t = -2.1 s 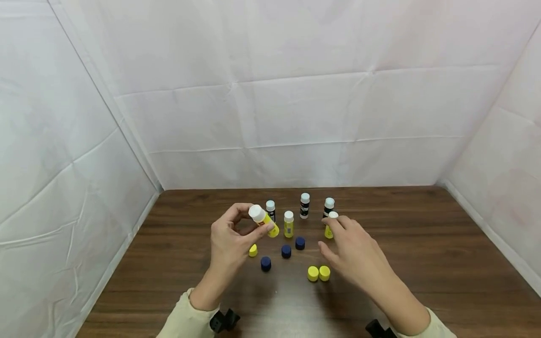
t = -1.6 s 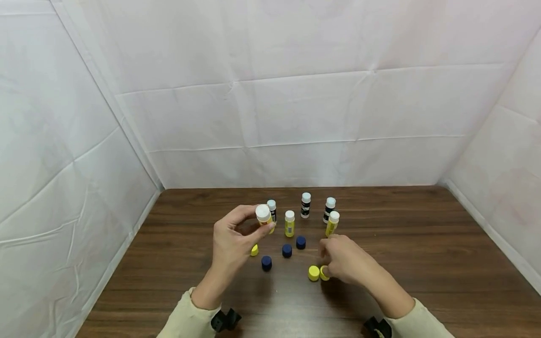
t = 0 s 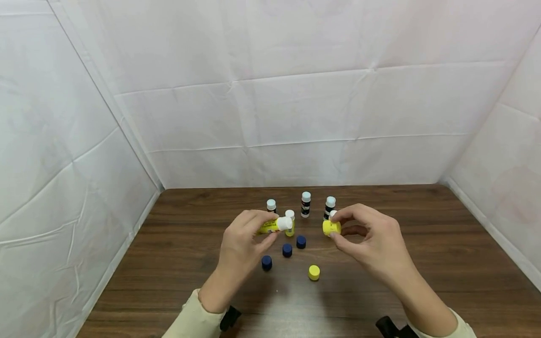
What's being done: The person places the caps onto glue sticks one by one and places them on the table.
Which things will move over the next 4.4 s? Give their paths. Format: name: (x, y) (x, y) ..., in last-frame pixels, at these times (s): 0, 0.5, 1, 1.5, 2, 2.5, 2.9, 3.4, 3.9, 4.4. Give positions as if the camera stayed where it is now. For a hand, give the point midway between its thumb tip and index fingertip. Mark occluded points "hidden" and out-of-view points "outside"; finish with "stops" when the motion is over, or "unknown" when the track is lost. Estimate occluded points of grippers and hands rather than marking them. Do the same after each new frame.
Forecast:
yellow glue stick: (275, 225) (284, 231) (291, 237) (291, 237) (290, 239) (290, 240) (292, 243) (293, 244) (294, 242) (319, 221)
yellow cap: (331, 227) (316, 232) (310, 238) (311, 238) (308, 240) (305, 241) (304, 242) (303, 242) (306, 240) (342, 218)
left hand: (280, 224) (289, 228) (293, 234) (292, 232) (293, 233) (294, 236) (295, 236) (299, 237) (302, 237) (291, 220)
right hand: (332, 227) (318, 232) (310, 238) (311, 239) (309, 240) (306, 240) (305, 241) (304, 241) (307, 240) (340, 218)

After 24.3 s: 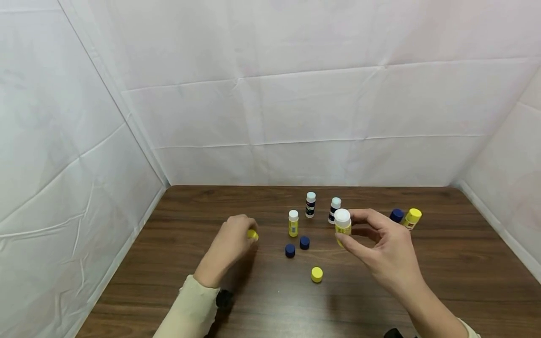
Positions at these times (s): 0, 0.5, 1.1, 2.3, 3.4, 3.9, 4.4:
yellow glue stick: (342, 225) (340, 224) (333, 231) (322, 247) (322, 250) stops
yellow cap: (253, 235) (250, 221) (274, 229) (305, 247) (310, 247) stops
left hand: (259, 234) (256, 221) (277, 229) (306, 245) (311, 245) stops
right hand: (338, 224) (336, 223) (330, 230) (319, 245) (315, 247) (314, 244) (307, 244)

